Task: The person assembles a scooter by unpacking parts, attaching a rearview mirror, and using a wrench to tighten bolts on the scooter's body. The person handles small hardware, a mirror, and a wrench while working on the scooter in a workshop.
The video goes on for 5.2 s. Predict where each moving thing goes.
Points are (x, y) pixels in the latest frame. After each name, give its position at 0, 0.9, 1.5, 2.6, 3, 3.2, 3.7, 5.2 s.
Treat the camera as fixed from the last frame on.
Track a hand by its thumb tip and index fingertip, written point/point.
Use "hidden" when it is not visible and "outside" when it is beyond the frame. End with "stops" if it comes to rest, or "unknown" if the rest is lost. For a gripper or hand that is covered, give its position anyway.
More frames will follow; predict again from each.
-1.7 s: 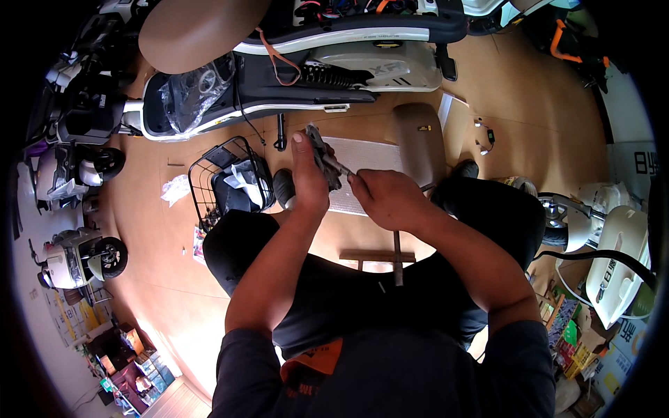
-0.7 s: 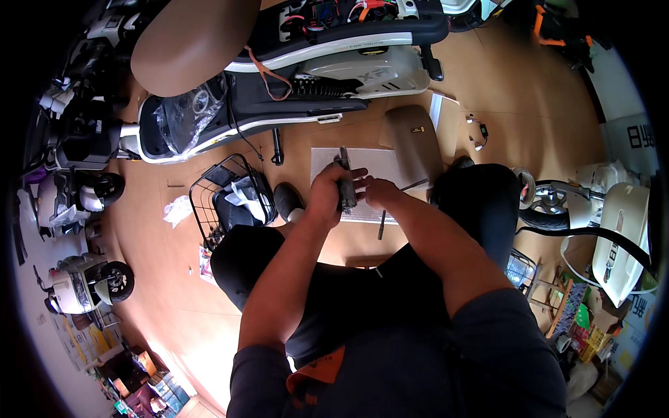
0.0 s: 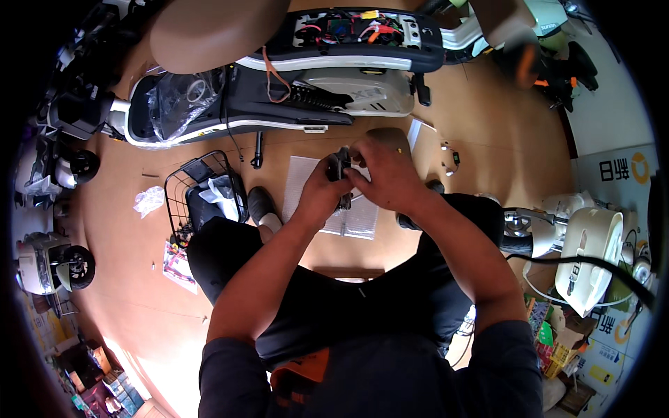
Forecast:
black scooter footrest: (338, 176) (334, 183) (328, 183) (331, 171) (363, 138) (359, 151) (349, 167) (357, 168)
black scooter footrest: (346, 178) hidden hidden (329, 176) (325, 176) (323, 177) (332, 194) (333, 220)
left hand: (348, 181)/(344, 163) (316, 157)/(349, 162) (318, 158)/(335, 165) (310, 150)/(326, 143) (309, 156)/(317, 149) (313, 161)/(318, 152) (320, 158)/(327, 156) (322, 222)/(321, 219)
right hand: (354, 166)/(356, 155) (367, 161)/(371, 149) (368, 191)/(364, 181) (328, 188)/(338, 173) (360, 145)/(364, 142) (371, 161)/(372, 152) (372, 171)/(371, 163) (359, 173)/(359, 167)

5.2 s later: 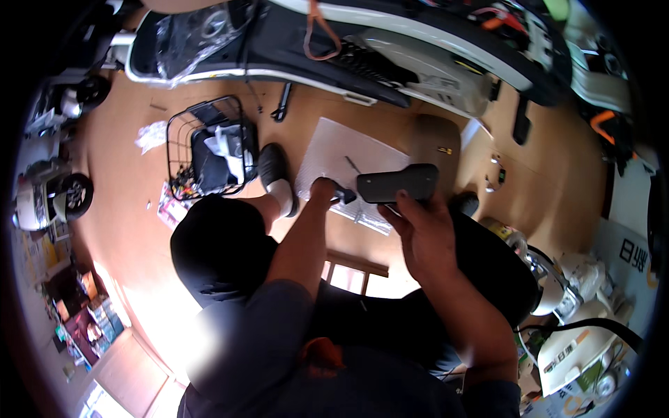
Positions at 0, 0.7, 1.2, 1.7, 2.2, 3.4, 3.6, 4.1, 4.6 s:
black scooter footrest: (397, 184) (400, 152) (411, 174) (405, 178) (407, 173) (401, 178) (392, 180) (381, 198) (371, 195)
black wire basket: (211, 148) (211, 148) (211, 148) (207, 150) (209, 165) (205, 284) (191, 271) stops
left hand: (331, 193)/(330, 189) (316, 128)/(309, 120) (194, 207)/(201, 209) (213, 186)/(221, 186) (215, 207)/(219, 206) (240, 291)/(244, 286) (240, 278)/(244, 276) (191, 174)/(185, 176) (190, 176)/(186, 181)
right hand: (398, 194)/(400, 181) (403, 161)/(410, 141) (416, 181)/(420, 160) (408, 186)/(410, 167) (409, 184)/(413, 162) (404, 185)/(408, 172) (395, 185)/(399, 175) (378, 204)/(383, 192) (368, 203)/(375, 191)

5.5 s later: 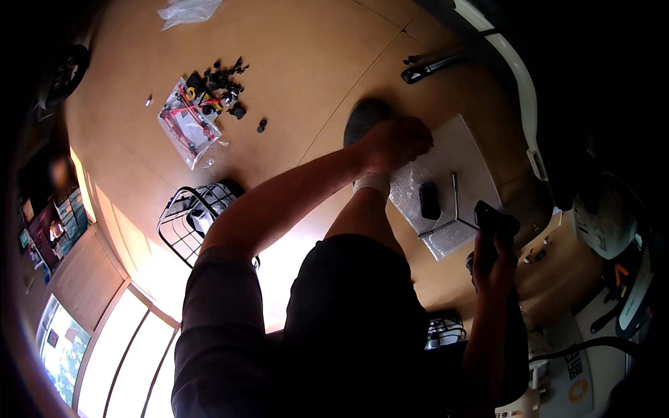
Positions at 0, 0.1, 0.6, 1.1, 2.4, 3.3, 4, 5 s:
black scooter footrest: (495, 220) (505, 213) (521, 194) (525, 179) (523, 176) (518, 196) (513, 207) (522, 183)
left hand: (421, 143)/(423, 140) (455, 160)/(455, 160) (512, 171)/(520, 169) (519, 172)/(520, 168) (515, 162)/(518, 158) (505, 177)/(508, 172) (496, 179)/(499, 180) (512, 157)/(519, 158)
right hand: (498, 235)/(499, 220) (506, 230)/(507, 215) (525, 209)/(522, 194) (526, 192)/(519, 178) (531, 194)/(523, 180) (524, 212)/(519, 201) (515, 225)/(517, 211) (528, 200)/(526, 188)

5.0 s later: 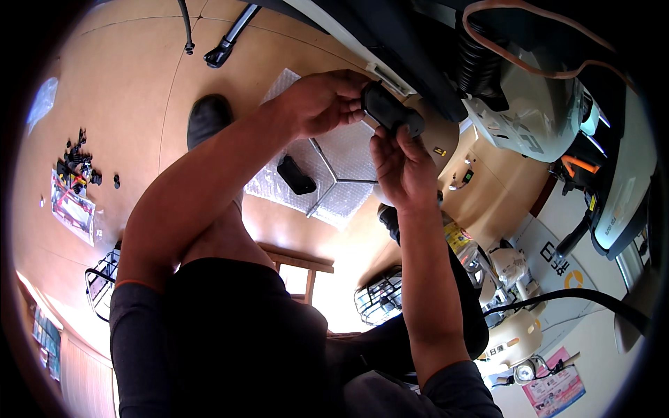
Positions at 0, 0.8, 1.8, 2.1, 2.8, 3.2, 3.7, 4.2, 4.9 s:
black scooter footrest: (390, 111) (393, 107) (397, 105) (397, 105) (396, 104) (399, 103) (401, 106) (407, 105) (394, 102)
left hand: (362, 86)/(375, 84) (369, 89)/(378, 92) (367, 87)/(379, 92) (369, 91)/(376, 95) (368, 87)/(380, 91) (377, 85)/(386, 90) (203, 112)/(209, 119) (97, 178)/(97, 180) (91, 173)/(87, 171)
right hand: (407, 128)/(400, 115) (412, 126)/(403, 114) (419, 124)/(410, 110) (419, 124)/(411, 110) (417, 125)/(408, 108) (419, 124)/(408, 115) (415, 123)/(402, 118) (407, 118)/(390, 109) (406, 109)/(391, 94)

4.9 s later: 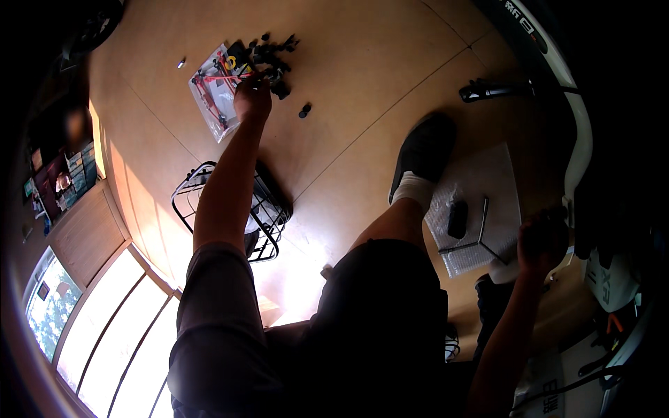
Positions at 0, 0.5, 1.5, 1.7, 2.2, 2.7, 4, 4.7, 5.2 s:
left hand: (267, 80)/(261, 74) (275, 69)/(271, 62) (277, 75)/(267, 60) (282, 87)/(270, 69) (289, 107)/(279, 92) (261, 101)/(249, 84) (249, 102)/(237, 98) (268, 65)/(258, 61) (276, 83)/(272, 74)
right hand: (558, 230)/(555, 213) (554, 229)/(553, 210) (551, 223)/(547, 199) (552, 223)/(546, 196) (516, 221)/(509, 208) (459, 243)/(460, 237) (460, 228)/(459, 229) stops

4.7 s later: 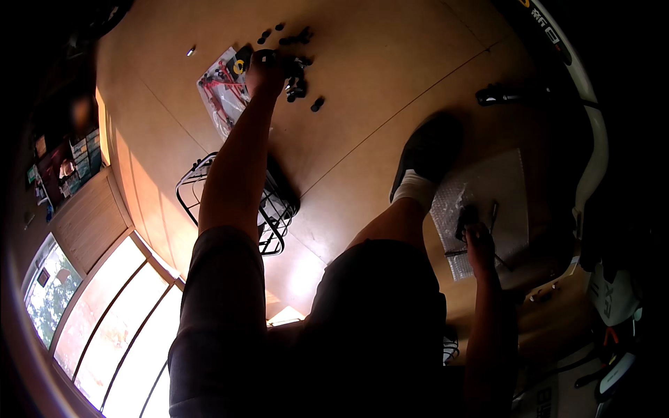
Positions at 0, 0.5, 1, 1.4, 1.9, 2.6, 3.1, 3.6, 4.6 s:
left hand: (279, 57)/(269, 52) (287, 75)/(284, 66) (280, 72)/(271, 68) (272, 66)/(268, 64) (302, 90)/(290, 86) (289, 89)/(274, 91) (311, 117)/(293, 117) (301, 103)/(292, 96) (310, 115)/(299, 103)

